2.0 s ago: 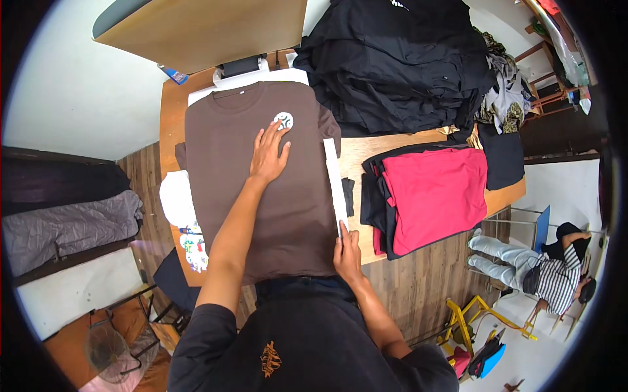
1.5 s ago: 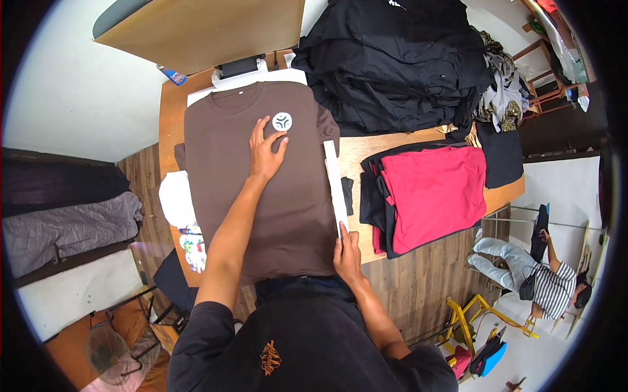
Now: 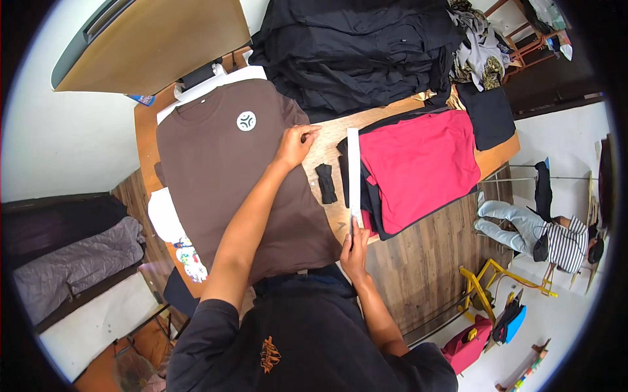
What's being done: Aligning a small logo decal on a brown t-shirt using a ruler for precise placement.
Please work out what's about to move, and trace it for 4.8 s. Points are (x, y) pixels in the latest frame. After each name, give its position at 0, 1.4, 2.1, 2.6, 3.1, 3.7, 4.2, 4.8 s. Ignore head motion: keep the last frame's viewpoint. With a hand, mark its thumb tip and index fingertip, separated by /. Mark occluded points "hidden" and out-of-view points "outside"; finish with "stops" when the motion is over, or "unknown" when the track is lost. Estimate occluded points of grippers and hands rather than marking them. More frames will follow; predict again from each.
metal ruler: (354, 178) (263, 153) stops
left hand: (313, 133)/(315, 126) (245, 143)/(237, 127) unknown
right hand: (346, 236)/(352, 217) (271, 200)/(269, 179) stops

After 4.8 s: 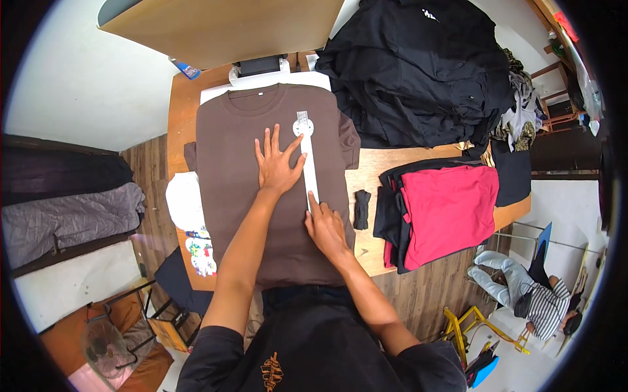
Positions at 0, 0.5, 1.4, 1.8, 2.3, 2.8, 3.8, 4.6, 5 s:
metal ruler: (309, 165) (308, 165) (308, 165) (308, 165) (308, 165) (308, 165) (309, 165) (312, 161) (320, 186)
right hand: (305, 214)/(308, 193) (303, 213)/(306, 192) (302, 214)/(306, 192) (303, 214)/(307, 192) (303, 213)/(306, 192) (303, 213)/(306, 192) (303, 213)/(306, 192) (311, 212)/(314, 191) (342, 231)/(339, 213)

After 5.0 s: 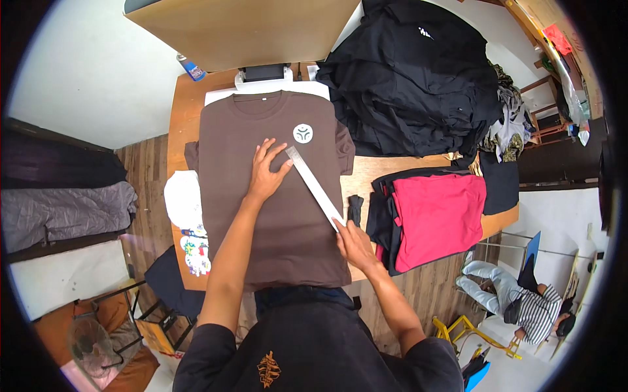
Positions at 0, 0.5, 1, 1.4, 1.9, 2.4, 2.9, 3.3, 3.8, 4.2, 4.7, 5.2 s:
metal ruler: (316, 189) (338, 164) (341, 152) stops
left hand: (290, 160)/(283, 142) (288, 163)/(289, 148) stops
right hand: (336, 232)/(334, 215) (377, 182)/(375, 168) (381, 162)/(376, 148) (380, 161)/(375, 147) (378, 157)/(377, 145) (378, 156)/(376, 144) unknown

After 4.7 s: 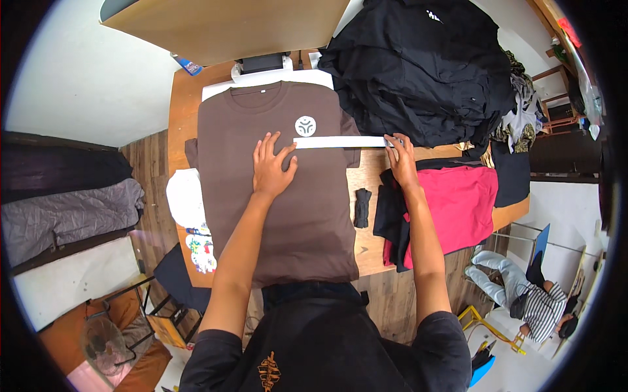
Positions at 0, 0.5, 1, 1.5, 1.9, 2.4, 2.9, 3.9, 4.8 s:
metal ruler: (345, 142) (345, 142) (346, 141) (346, 143) (346, 144) (355, 192) (384, 218) (312, 161) (312, 161)

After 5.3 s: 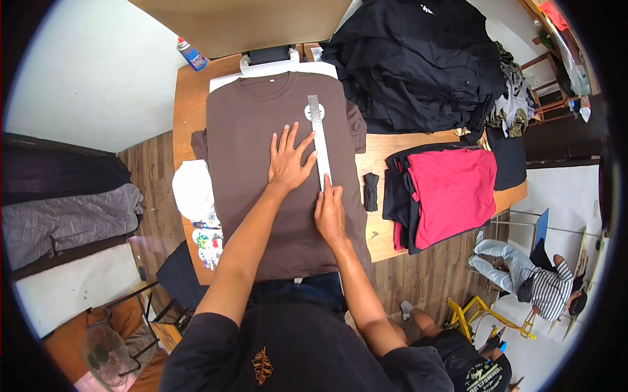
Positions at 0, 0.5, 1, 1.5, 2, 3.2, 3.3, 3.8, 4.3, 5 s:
metal ruler: (321, 146) (320, 147) (321, 147) (320, 146) (322, 145) (350, 142) (351, 140) (351, 130) (351, 129) hidden
right hand: (317, 194)/(324, 174) (317, 194)/(324, 174) (317, 194)/(324, 174) (317, 194)/(324, 174) (325, 193)/(332, 173) (388, 156)/(384, 141) (389, 151)/(385, 136) (391, 135)/(385, 122) (389, 134)/(384, 121) unknown

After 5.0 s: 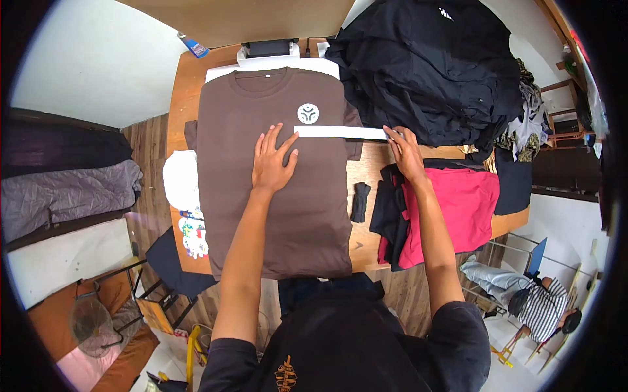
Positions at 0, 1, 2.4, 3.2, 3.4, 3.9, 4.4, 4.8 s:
metal ruler: hidden (346, 132) (367, 184) (377, 184) stops

